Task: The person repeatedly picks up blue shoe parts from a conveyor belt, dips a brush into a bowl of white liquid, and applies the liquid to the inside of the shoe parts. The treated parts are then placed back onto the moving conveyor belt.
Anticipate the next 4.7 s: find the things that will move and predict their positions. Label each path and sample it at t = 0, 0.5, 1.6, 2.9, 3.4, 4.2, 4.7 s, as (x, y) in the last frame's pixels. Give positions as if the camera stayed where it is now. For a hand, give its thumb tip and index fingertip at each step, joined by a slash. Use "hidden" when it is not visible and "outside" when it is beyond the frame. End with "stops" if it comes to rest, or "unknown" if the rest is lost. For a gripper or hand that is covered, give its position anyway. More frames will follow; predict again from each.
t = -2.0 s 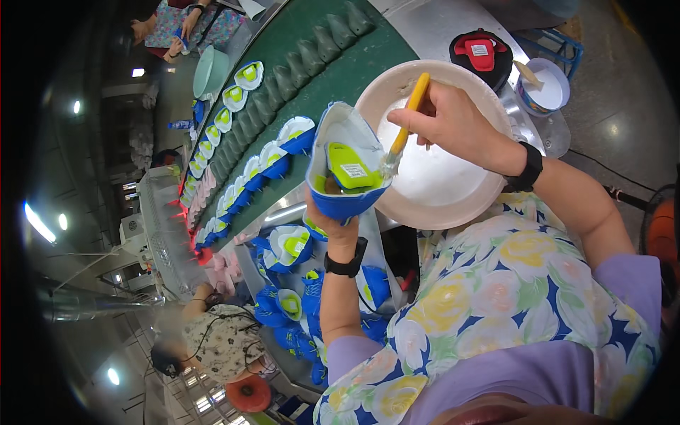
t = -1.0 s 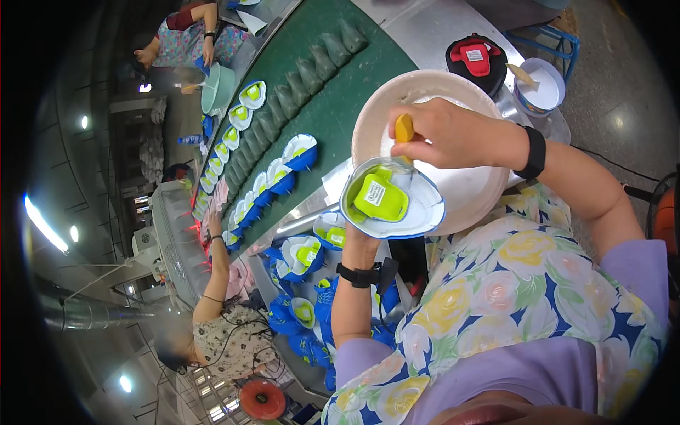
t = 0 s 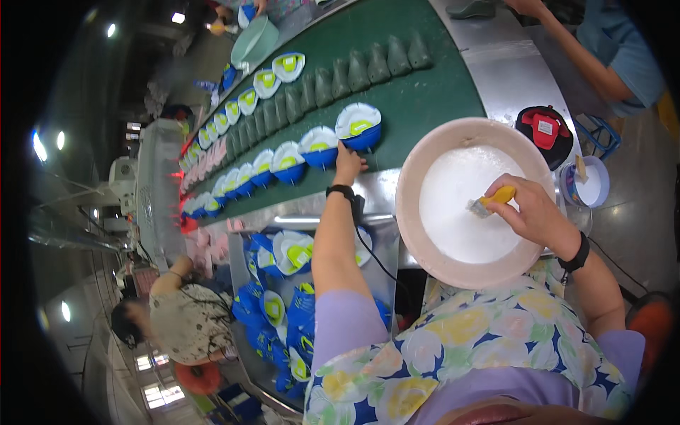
yellow-handled brush: (492, 200) (457, 232) (504, 183) (473, 230) (496, 213) (515, 168) (517, 179)
blue shoe upper with green tongue: (361, 246) (361, 246) (375, 235) (437, 199) (401, 210) (452, 210) (458, 187)
left hand: (354, 150)/(342, 135) (335, 247)/(326, 231) (354, 236)/(349, 211) (415, 211)/(406, 187) (370, 219)/(362, 193) (418, 213)/(420, 184) (425, 209)/(408, 182)
right hand: (494, 205)/(498, 197) (461, 240)/(462, 228) (504, 191)/(504, 175) (481, 223)/(465, 216) (480, 230)/(486, 215) (512, 187)/(516, 165) (511, 175)/(511, 184)

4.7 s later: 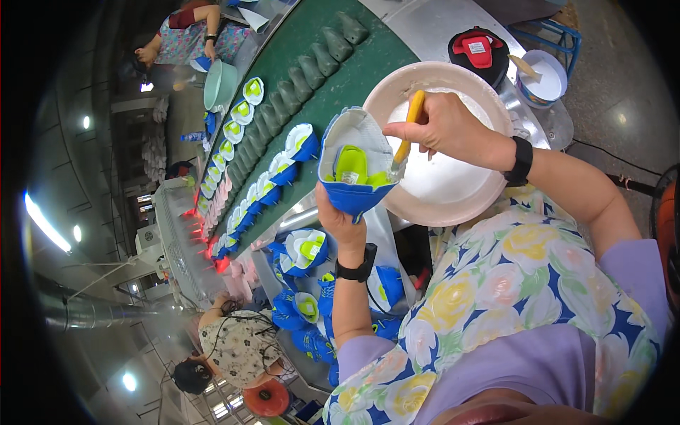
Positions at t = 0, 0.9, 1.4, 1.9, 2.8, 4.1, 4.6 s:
yellow-handled brush: (408, 130) (418, 144) (404, 132) (435, 106) (439, 138) (428, 98) (421, 86)
blue shoe upper with green tongue: (355, 163) (393, 189) (393, 181) (325, 134) (318, 132) stops
blue shoe upper with green tongue: (306, 250) (306, 250) (306, 250) (306, 250) (311, 267) (362, 190) (379, 145)
left hand: (350, 189)/(326, 174) (390, 183)/(400, 173) (356, 169)/(373, 155) (323, 148)/(310, 141) (345, 250)/(334, 251) (342, 201)/(343, 185) (347, 168)/(348, 148)
right hand: (388, 132)/(412, 135) (414, 165)/(415, 150) (402, 156)/(401, 135) (428, 98)/(439, 99) (438, 145)/(440, 134) (430, 109)/(426, 97) (413, 92)/(425, 81)

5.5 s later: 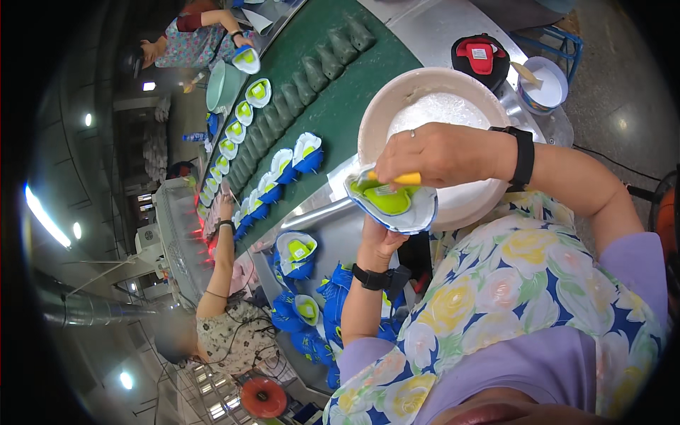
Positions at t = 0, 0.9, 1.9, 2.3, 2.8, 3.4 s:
yellow-handled brush: (393, 178) (407, 137) (438, 141) (436, 146) (431, 160) (449, 114)
blue shoe upper with green tongue: (391, 200) (364, 176) (310, 143) stops
blue shoe upper with green tongue: (296, 254) (296, 254) (309, 265) (327, 238) (375, 227) (348, 200)
left hand: (376, 187)/(401, 181) (339, 181)/(343, 163) (304, 230)/(289, 242) (328, 242)/(310, 238) (374, 242)/(377, 227) (335, 219)/(333, 207)
right hand: (401, 188)/(390, 181) (408, 150)/(409, 134) (445, 129)/(448, 123) (436, 149)/(440, 139) (431, 170)/(432, 160) (449, 122)/(450, 113)

